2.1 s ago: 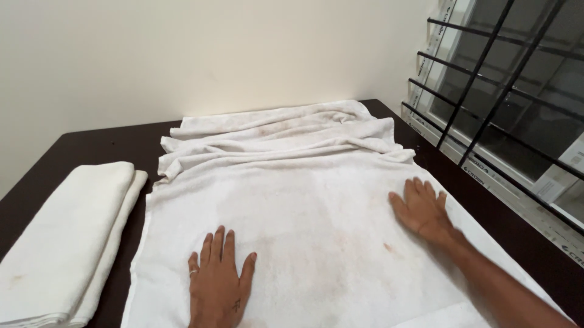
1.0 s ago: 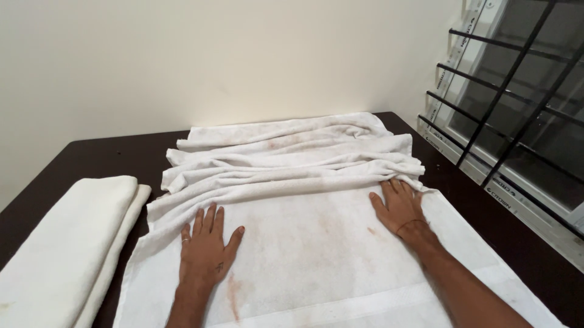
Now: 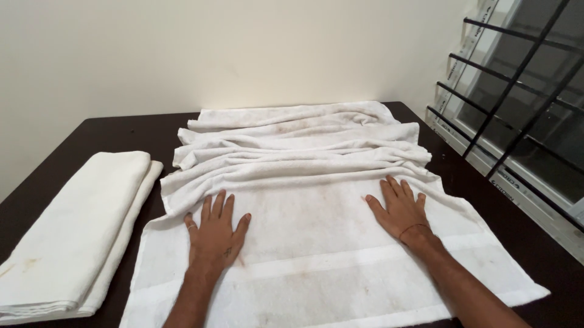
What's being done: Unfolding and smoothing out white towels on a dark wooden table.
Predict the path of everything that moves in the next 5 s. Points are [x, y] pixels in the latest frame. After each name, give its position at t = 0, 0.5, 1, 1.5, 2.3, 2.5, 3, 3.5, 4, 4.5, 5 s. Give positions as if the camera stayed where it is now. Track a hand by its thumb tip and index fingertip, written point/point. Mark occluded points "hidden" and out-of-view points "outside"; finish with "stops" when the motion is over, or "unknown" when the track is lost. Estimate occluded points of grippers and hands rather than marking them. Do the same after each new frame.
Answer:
large stained white towel: [301, 200] [303, 201] [302, 201] [294, 199] [298, 206] [299, 207] [300, 214] [295, 219] [292, 214] [296, 214] [297, 214]
left hand: [245, 216]/[228, 196] [239, 228]/[235, 225] [240, 249]/[235, 232] [216, 265]/[189, 230] [199, 265]/[188, 243] [221, 268]/[210, 242] [284, 304]/[279, 274] outside/[291, 316] [193, 324]/[212, 287] [202, 318]/[203, 289] [202, 314]/[199, 291]
right hand: [369, 198]/[384, 181] [373, 205]/[381, 205] [372, 218]/[378, 210] [379, 243]/[383, 214] [412, 241]/[424, 218] [382, 263]/[385, 233] [338, 318]/[335, 286] outside/[328, 308] [420, 282]/[396, 262] [398, 279]/[405, 265] [401, 282]/[407, 265]

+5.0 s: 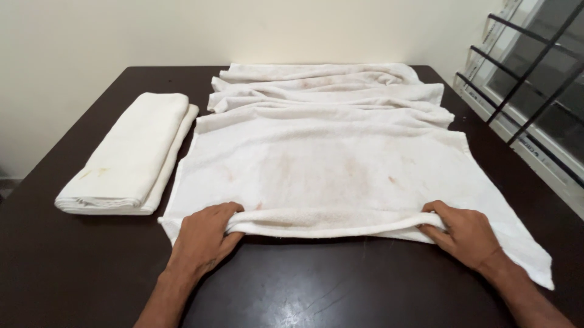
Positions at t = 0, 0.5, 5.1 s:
left hand: [242, 230]/[239, 212] [239, 228]/[238, 216] [235, 226]/[225, 220]
right hand: [418, 228]/[426, 214] [431, 240]/[434, 222] outside/[583, 280]

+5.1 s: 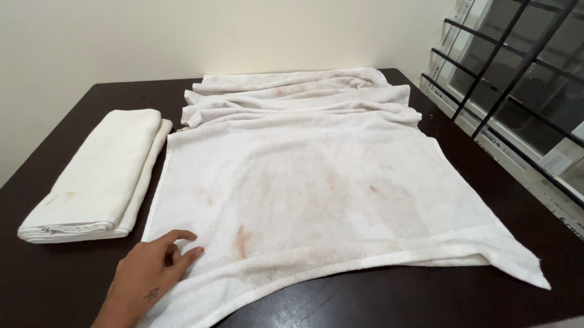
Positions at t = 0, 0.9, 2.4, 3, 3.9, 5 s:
large stained white towel: [301, 169] [296, 174] [308, 184] [306, 185] [303, 194] [305, 185]
left hand: [202, 255]/[192, 248] [250, 295]/[214, 234] [318, 285]/[291, 237] [243, 294]/[212, 248] [256, 316]/[233, 257] [241, 239]/[215, 206]
right hand: [551, 276]/[541, 273] [397, 256]/[409, 221] [322, 273]/[316, 241] [405, 253]/[415, 220] [335, 270]/[334, 228] [396, 203]/[410, 181]

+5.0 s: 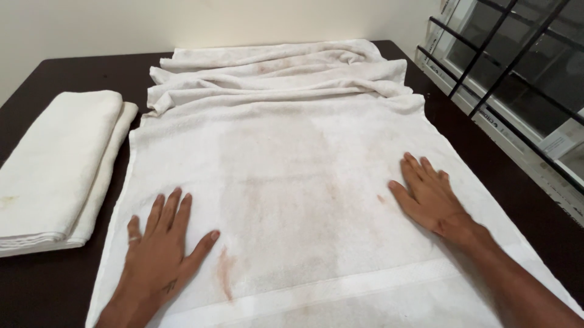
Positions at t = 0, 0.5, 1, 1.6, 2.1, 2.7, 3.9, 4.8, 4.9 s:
large stained white towel: [287, 169] [286, 163] [284, 157] [282, 155] [284, 151] [280, 150] [282, 149] [273, 165] [276, 164]
left hand: [215, 234]/[184, 196] [262, 183]/[258, 156] [194, 186]/[168, 160] [237, 171]/[211, 146] [215, 164]/[189, 139] [221, 167]/[194, 148] [236, 154]/[205, 131] [246, 298]/[249, 261] [254, 302]/[252, 260]
right hand: [390, 186]/[406, 160] [294, 178]/[293, 150] [383, 155]/[394, 134] [322, 157]/[330, 129] [347, 138]/[359, 118] [332, 144]/[343, 125] [333, 140]/[343, 119] [349, 320]/[330, 238] [348, 327]/[327, 245]

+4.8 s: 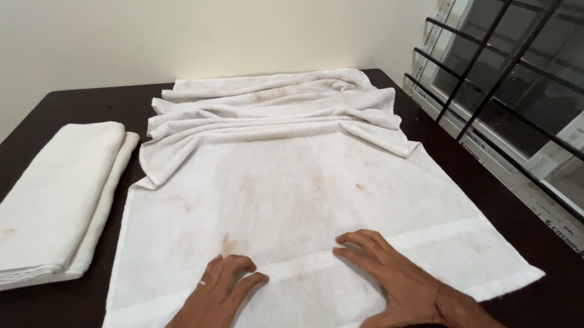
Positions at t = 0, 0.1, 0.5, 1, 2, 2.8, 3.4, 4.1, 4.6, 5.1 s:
large stained white towel: [283, 182] [287, 181] [294, 175] [295, 174] [290, 164] [290, 182] [291, 165] [293, 185] [287, 182] [282, 170]
left hand: [257, 312]/[260, 276] [265, 315]/[263, 273] [221, 285]/[223, 251] [217, 281]/[211, 269] [210, 194]/[197, 191] [158, 225]/[163, 205] [153, 170]/[142, 149] [148, 235]/[120, 229] [123, 218]/[113, 221] [129, 194]/[105, 182]
right hand: outside/[338, 252] outside/[336, 258] [417, 258]/[394, 227] [445, 239]/[437, 234] [384, 171]/[396, 175] [439, 166]/[454, 152] [417, 132]/[426, 126] [433, 178]/[455, 172] [442, 154]/[457, 149] [405, 146]/[422, 135]

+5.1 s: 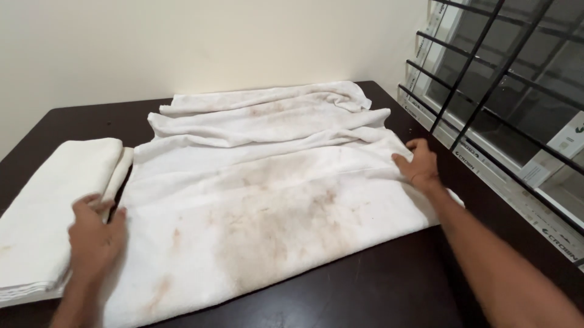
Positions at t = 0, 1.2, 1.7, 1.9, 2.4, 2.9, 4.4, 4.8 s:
large stained white towel: [274, 182] [278, 192] [282, 188] [281, 185] [283, 176] [279, 163] [282, 173] [282, 171]
left hand: [121, 209]/[98, 199] [96, 318]/[83, 288] [131, 253]/[99, 247] [144, 239]/[124, 237] [104, 211]/[112, 207] [161, 185]/[149, 170] unknown
right hand: [395, 156]/[411, 145] [460, 218]/[466, 222] [436, 187]/[445, 181] [431, 180]/[426, 170] [431, 153]/[415, 142] [390, 148]/[401, 128] [398, 231]/[398, 208] [352, 222]/[347, 203]

